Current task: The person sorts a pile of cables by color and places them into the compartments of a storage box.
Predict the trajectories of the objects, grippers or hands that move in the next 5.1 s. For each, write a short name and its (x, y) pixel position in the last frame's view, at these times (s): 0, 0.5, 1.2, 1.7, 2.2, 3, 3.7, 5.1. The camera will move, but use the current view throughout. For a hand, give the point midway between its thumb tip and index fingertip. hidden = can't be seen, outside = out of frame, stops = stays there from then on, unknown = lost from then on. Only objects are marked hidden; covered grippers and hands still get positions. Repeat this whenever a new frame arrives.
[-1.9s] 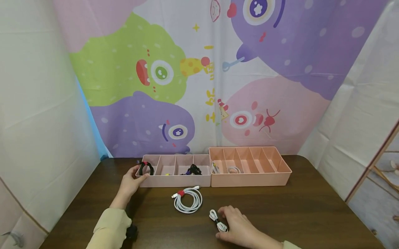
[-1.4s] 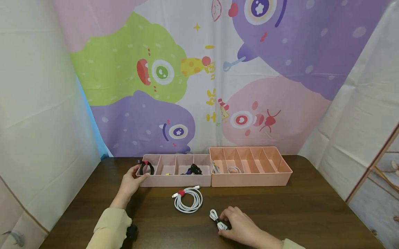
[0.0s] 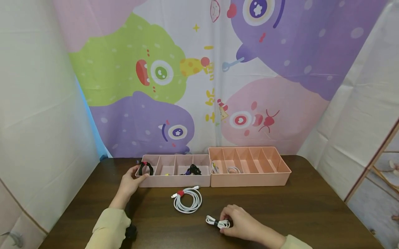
small white cable bundle with black strap: (217, 223) (219, 221) (224, 214) (228, 207) (235, 199) (245, 184) (250, 173) (254, 149)
right hand: (219, 222) (221, 218) (225, 211) (230, 204) (236, 197) (245, 184) (250, 174) (253, 152)

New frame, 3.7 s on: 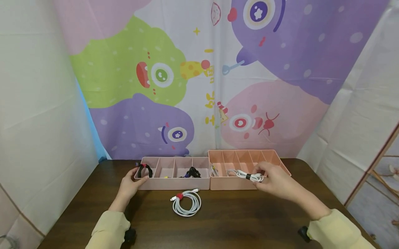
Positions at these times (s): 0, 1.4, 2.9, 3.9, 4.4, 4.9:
small white cable bundle with black strap: (249, 176) (253, 152) (255, 160) (254, 171) stops
right hand: (250, 177) (253, 154) (253, 162) (251, 170) stops

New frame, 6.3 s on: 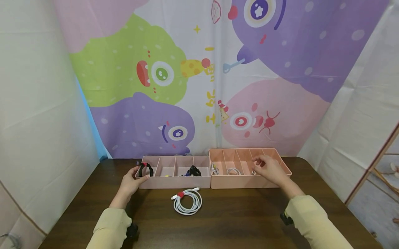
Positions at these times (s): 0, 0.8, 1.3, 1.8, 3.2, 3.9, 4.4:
right hand: (248, 163) (242, 160) (237, 159) (232, 161) (214, 173) (208, 179) (204, 184)

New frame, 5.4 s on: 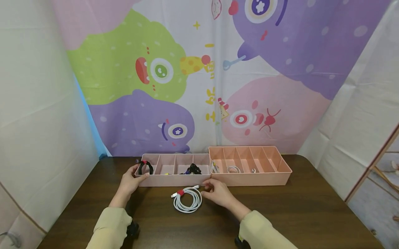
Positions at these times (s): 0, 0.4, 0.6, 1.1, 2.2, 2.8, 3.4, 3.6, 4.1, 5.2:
coiled white cable with red strap: (187, 200) (187, 200) (187, 200) (186, 200) (191, 204) (192, 203) (194, 202) (196, 202) (201, 198) (212, 195)
right hand: (200, 186) (199, 188) (198, 189) (197, 191) (201, 191) (199, 187) (197, 187) (197, 187) (199, 186) (209, 182)

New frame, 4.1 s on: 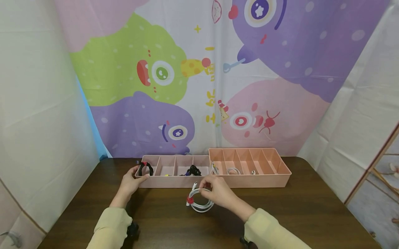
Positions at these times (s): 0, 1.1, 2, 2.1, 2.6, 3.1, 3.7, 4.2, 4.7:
coiled white cable with red strap: (201, 199) (212, 196) (225, 189) (226, 188) (231, 183) (235, 179) (242, 170) (248, 164) (255, 158)
right hand: (199, 187) (209, 183) (221, 176) (221, 175) (228, 169) (232, 165) (239, 156) (245, 151) (252, 144)

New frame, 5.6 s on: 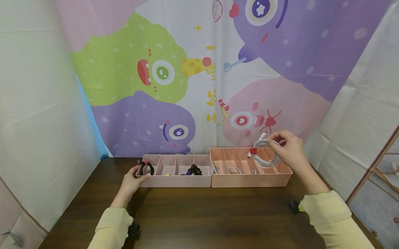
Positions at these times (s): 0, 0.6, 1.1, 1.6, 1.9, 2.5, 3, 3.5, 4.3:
coiled white cable with red strap: (266, 153) (272, 153) (275, 155) (278, 155) (277, 156) (271, 159) (267, 161) (266, 164) (266, 166)
right hand: (264, 139) (271, 140) (274, 142) (277, 143) (275, 145) (269, 147) (266, 151) (263, 157) (264, 157)

